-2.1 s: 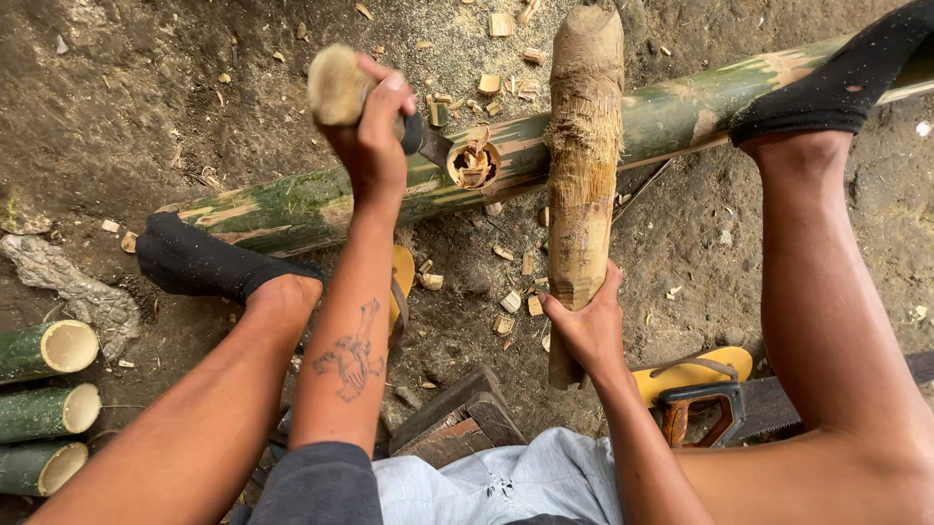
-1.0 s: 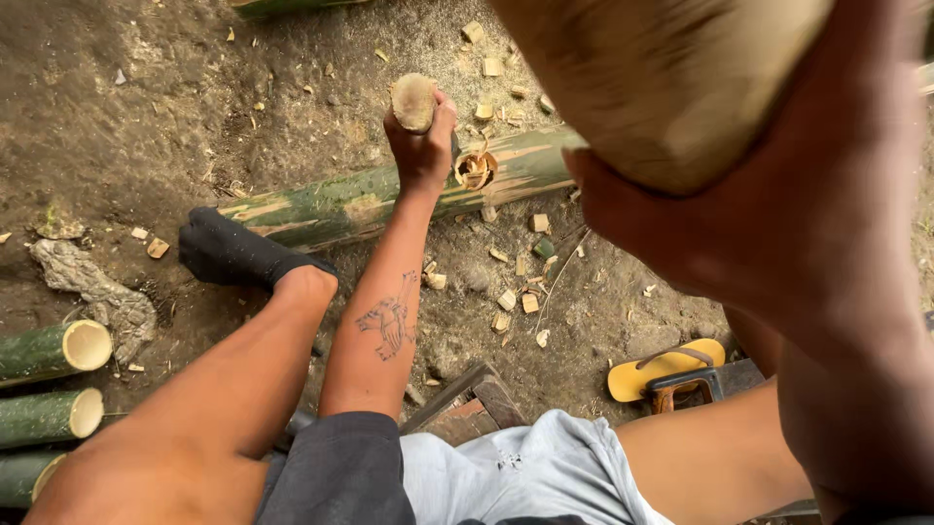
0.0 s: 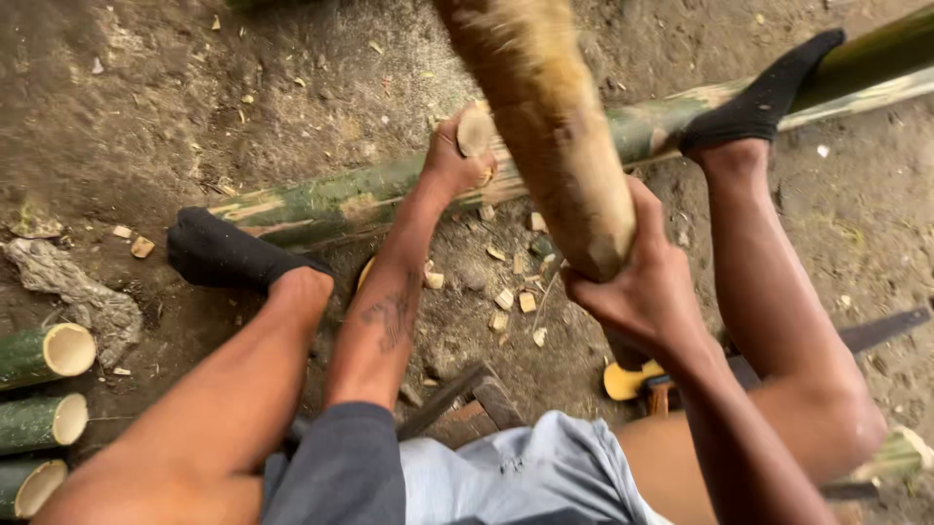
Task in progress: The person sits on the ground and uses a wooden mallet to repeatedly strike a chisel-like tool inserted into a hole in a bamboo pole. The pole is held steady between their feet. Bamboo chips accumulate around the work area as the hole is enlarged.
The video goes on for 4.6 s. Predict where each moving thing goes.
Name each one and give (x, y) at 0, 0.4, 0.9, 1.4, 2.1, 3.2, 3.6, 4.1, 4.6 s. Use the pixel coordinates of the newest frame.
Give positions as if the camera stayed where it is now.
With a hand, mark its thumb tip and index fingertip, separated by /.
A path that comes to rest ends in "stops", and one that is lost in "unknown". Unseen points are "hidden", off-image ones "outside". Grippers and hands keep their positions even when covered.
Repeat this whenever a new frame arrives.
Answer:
wooden club mallet: (543, 131) (586, 238) (580, 224) (603, 222) (703, 139) (688, 162) (733, 136) (597, 115) (527, 100)
wooden-handled chisel: (470, 149) (443, 107) (509, 110) (527, 120) (512, 140) (494, 129) (496, 142) (477, 129) (467, 155)
left hand: (498, 175)/(486, 138) (454, 61)/(448, 58) (543, 85)/(531, 81) (566, 111)/(559, 111) (551, 150)/(550, 132) (517, 99)/(505, 83) (518, 125)/(516, 124) (500, 128)/(502, 127) (458, 102)/(483, 109)
right hand: (577, 292)/(629, 199) (576, 316)/(621, 265) (573, 317)/(618, 268) (589, 324)/(626, 270) (646, 261)/(724, 191) (639, 295)/(704, 223) (650, 271)/(732, 199) (590, 270)/(674, 159) (577, 237)/(598, 139)

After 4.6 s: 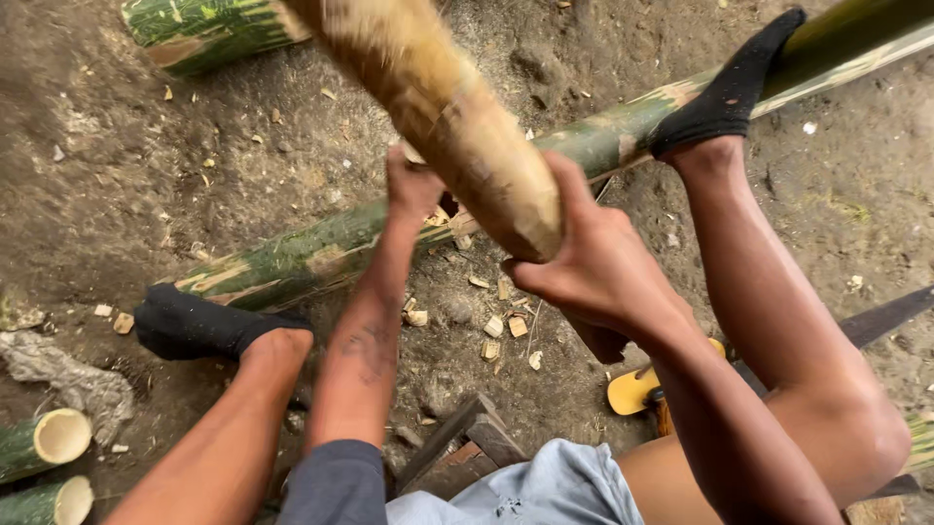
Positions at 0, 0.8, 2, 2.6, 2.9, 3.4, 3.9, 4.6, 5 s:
wooden club mallet: (460, 131) (608, 185) (487, 220) (581, 222) (632, 188) (493, 206) (567, 240) (487, 190) (569, 217)
left hand: (409, 124)/(440, 125) (475, 157)/(421, 129) (443, 190)/(447, 203) (462, 148)/(464, 148) (455, 166)/(457, 161) (502, 226)/(498, 213) (457, 151)/(446, 150) (454, 173)/(451, 156) (425, 152)/(409, 148)
right hand: (533, 271)/(544, 161) (588, 318)/(641, 229) (529, 355)/(565, 268) (567, 345)/(610, 284) (592, 339)/(652, 262) (538, 338)/(583, 256) (569, 376)/(619, 297) (540, 325)/(571, 232) (574, 355)/(624, 269)

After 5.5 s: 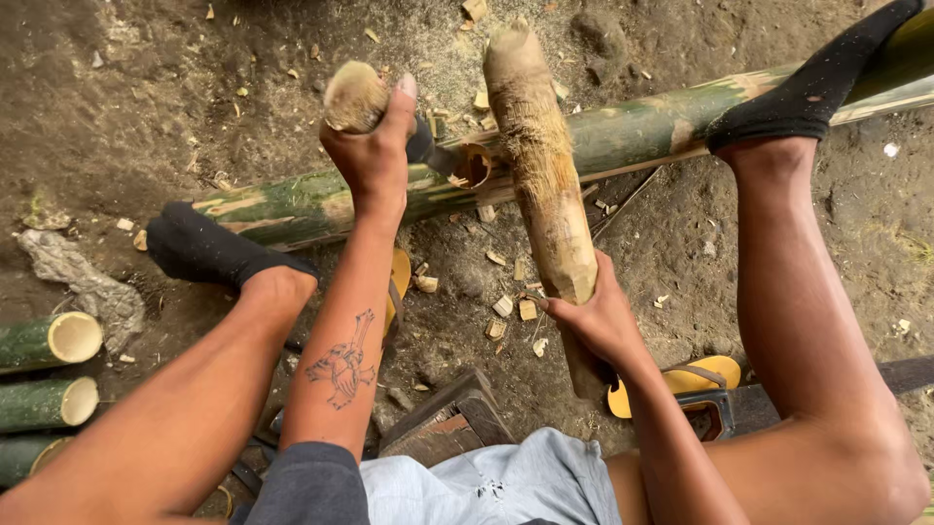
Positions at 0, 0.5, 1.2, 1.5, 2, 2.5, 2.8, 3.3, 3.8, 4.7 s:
wooden club mallet: (547, 197) (536, 193) (541, 193) (544, 192) (556, 193) (409, 116) (551, 98) (627, 112) (588, 212) (722, 150)
wooden-handled chisel: (398, 131) (367, 129) (376, 137) (385, 126) (397, 130) (408, 128) (414, 128) (427, 126) (418, 112) (578, 132)
left hand: (403, 87)/(383, 78) (353, 85)/(346, 83) (357, 105)/(351, 99) (373, 91)/(370, 85) (397, 94)/(398, 92) (431, 91)/(416, 90) (428, 106)/(430, 103) (440, 103)/(438, 98) (434, 89)/(381, 68) (644, 93)/(628, 81)
right hand: (544, 303)/(584, 248) (533, 299)/(572, 250) (535, 301)/(576, 256) (536, 302)/(579, 255) (547, 326)/(598, 248) (546, 279)/(555, 137) (535, 238)/(684, 27) (588, 236)/(770, 81) (594, 359)/(649, 285) (649, 281)/(726, 218)

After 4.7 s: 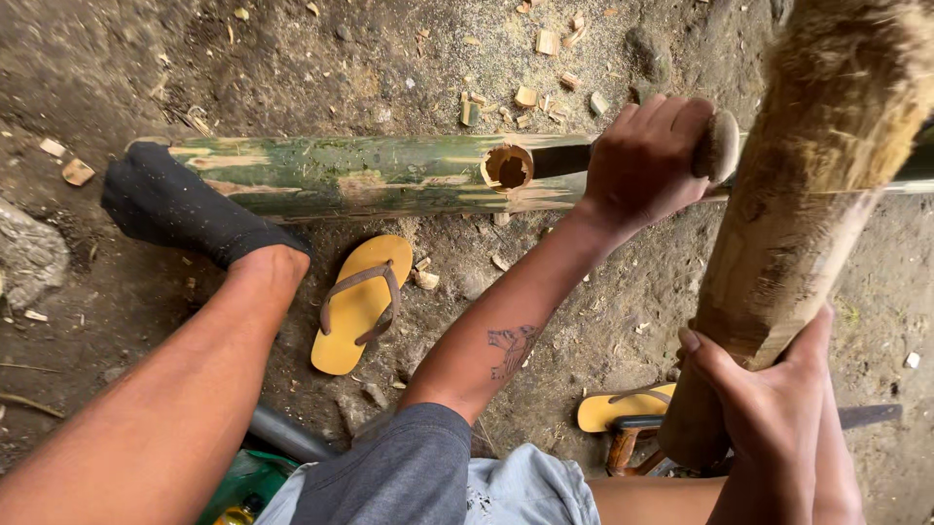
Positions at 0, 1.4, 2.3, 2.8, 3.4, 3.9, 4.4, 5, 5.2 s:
wooden club mallet: (795, 219) (799, 212) (837, 113) (761, 150) (714, 193) (853, 306) (842, 289) (802, 115) outside
wooden-handled chisel: (628, 155) (619, 119) (603, 122) (597, 122) (581, 172) (624, 141) (617, 129) (604, 118) (616, 110)
left hand: (707, 133)/(698, 117) (718, 72)/(688, 52) (698, 92)/(656, 53) (683, 76)/(671, 70) (656, 181)/(640, 116) (721, 128)/(705, 104) (712, 116)/(689, 95) (695, 74)/(666, 69) (696, 71)/(662, 54)
right hand: (695, 333)/(776, 283) (694, 340)/(794, 275) (831, 144)/(825, 139) (696, 295)/(812, 221) (654, 330)/(752, 258) (734, 364)/(889, 302) (725, 350)/(885, 286) (803, 242)/(851, 223) (793, 146)/(807, 145)

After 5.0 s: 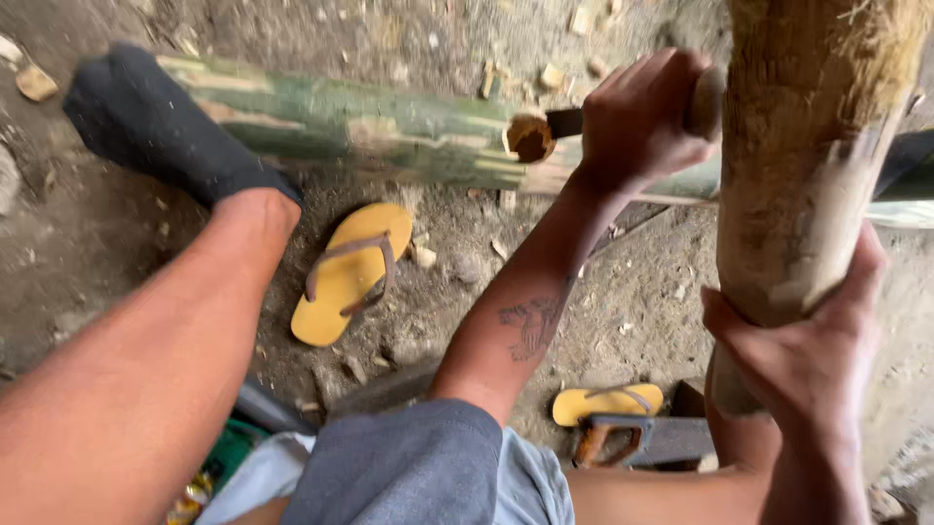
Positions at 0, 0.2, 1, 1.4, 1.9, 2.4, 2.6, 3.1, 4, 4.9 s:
wooden club mallet: (803, 146) (857, 403) (762, 131) (829, 254) (799, 164) (651, 227) (614, 221) (605, 215) (630, 219) (732, 145)
wooden-handled chisel: (630, 114) (646, 108) (608, 103) (617, 96) (607, 107) (557, 38) (533, 17) (481, 61) (521, 98) hidden
left hand: (728, 86)/(704, 74) (732, 82)/(707, 57) (690, 80)/(677, 58) (684, 57)/(677, 43) (689, 83)/(659, 77) outside outside outside/(487, 3) (545, 49)/(540, 49) (530, 34)/(522, 30)
right hand: (785, 265)/(827, 253) (767, 178)/(778, 179) (823, 174)/(802, 156) (819, 166)/(798, 137) (675, 236)/(769, 173) (595, 332)/(647, 284) (570, 325)/(624, 280) (562, 317)/(613, 278) (590, 326)/(653, 267) (694, 312)/(848, 187)

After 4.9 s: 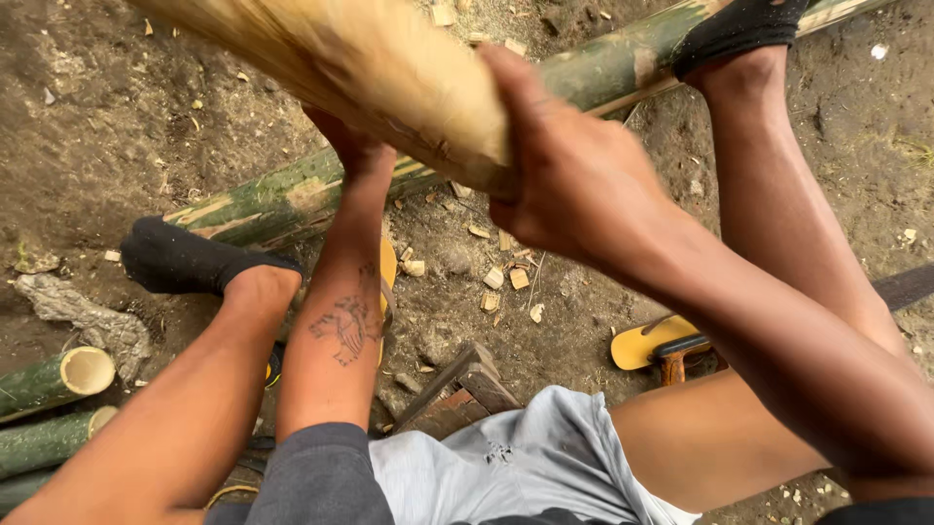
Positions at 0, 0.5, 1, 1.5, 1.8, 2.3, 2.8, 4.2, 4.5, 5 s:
wooden club mallet: (372, 73) (364, 78) (402, 83) (517, 143) (523, 128) (538, 72) (467, 79) (517, 100) (548, 101) (518, 73)
wooden-handled chisel: hidden hidden hidden (268, 114) (310, 97) (341, 102) (359, 95) (446, 173) (319, 114) (340, 98)
left hand: (359, 65)/(359, 65) (370, 50)/(374, 58) (398, 46)/(387, 34) (276, 72)/(257, 54) (287, 45)/(289, 45) (325, 54)/(329, 55) (357, 57)/(346, 53) (484, 169)/(462, 146) (295, 75)/(302, 83) (323, 61)/(342, 74)
right hand: (499, 197)/(487, 40) (489, 194)/(467, 26) (494, 183)/(510, 48) (534, 271)/(581, 183) (529, 264)/(580, 171) (527, 227)/(586, 97) (493, 218)/(496, 25) (547, 258)/(598, 139) (546, 245)/(613, 116) (520, 219)/(568, 68)

